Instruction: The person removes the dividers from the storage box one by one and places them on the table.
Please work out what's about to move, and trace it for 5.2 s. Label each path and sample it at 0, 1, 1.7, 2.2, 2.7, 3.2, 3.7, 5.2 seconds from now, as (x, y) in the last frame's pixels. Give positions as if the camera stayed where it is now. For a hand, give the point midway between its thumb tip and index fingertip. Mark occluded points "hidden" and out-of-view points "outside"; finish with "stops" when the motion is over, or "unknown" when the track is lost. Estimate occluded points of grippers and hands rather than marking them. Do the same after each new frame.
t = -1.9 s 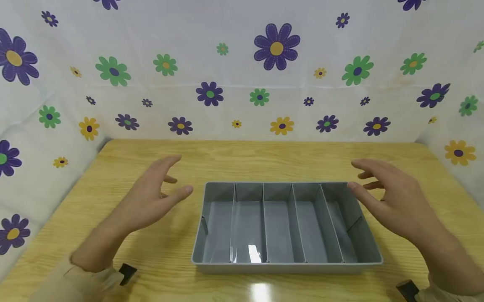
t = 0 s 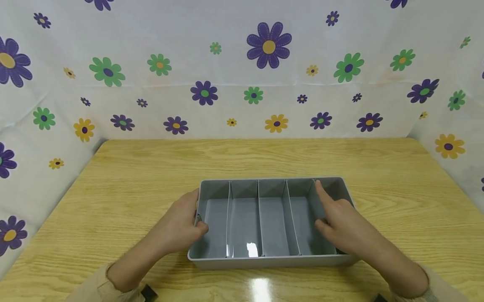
gray plastic divider: (319, 215) (319, 209) (323, 208) (329, 208) (363, 167) (390, 141) (373, 165) (342, 147)
right hand: (304, 197) (305, 191) (311, 187) (319, 182) (363, 153) (386, 147) (365, 167) (334, 153)

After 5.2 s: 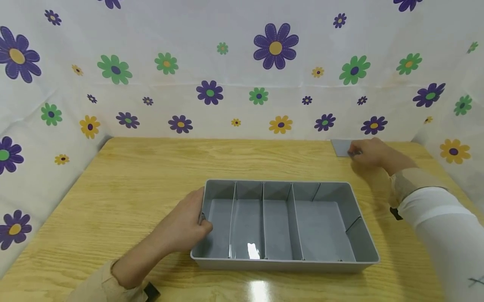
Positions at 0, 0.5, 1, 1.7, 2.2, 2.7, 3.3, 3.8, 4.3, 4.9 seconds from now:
gray plastic divider: (296, 221) (296, 221) (296, 221) (296, 221) (298, 223) (301, 218) (325, 169) (347, 149) (358, 175) (364, 172)
right hand: (338, 156) (338, 155) (335, 143) (286, 204) (288, 222) (293, 214) (317, 167) (341, 150) (347, 180) (347, 180)

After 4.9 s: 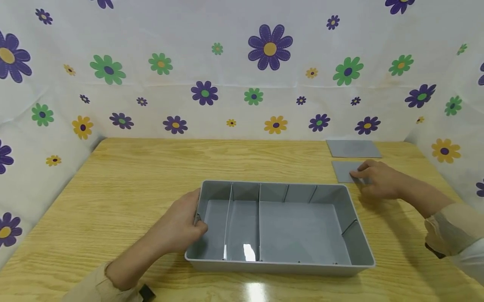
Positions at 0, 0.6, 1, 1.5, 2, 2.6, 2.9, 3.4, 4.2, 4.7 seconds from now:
gray plastic divider: (259, 222) (259, 222) (259, 222) (259, 222) (259, 222) (259, 222) (259, 222) (261, 219) (267, 165) (318, 144)
right hand: (341, 180) (342, 175) (342, 174) (346, 168) (322, 152) (258, 203) (249, 227) (255, 229) (257, 178) (309, 144)

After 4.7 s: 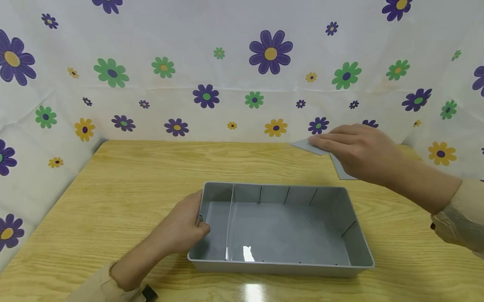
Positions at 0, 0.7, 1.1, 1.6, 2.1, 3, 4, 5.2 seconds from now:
gray plastic divider: (318, 146) (361, 195) (372, 201) (373, 195) (372, 190) stops
right hand: (309, 145) (348, 192) (347, 204) (347, 198) (346, 193) (345, 193) (249, 193) (224, 225)

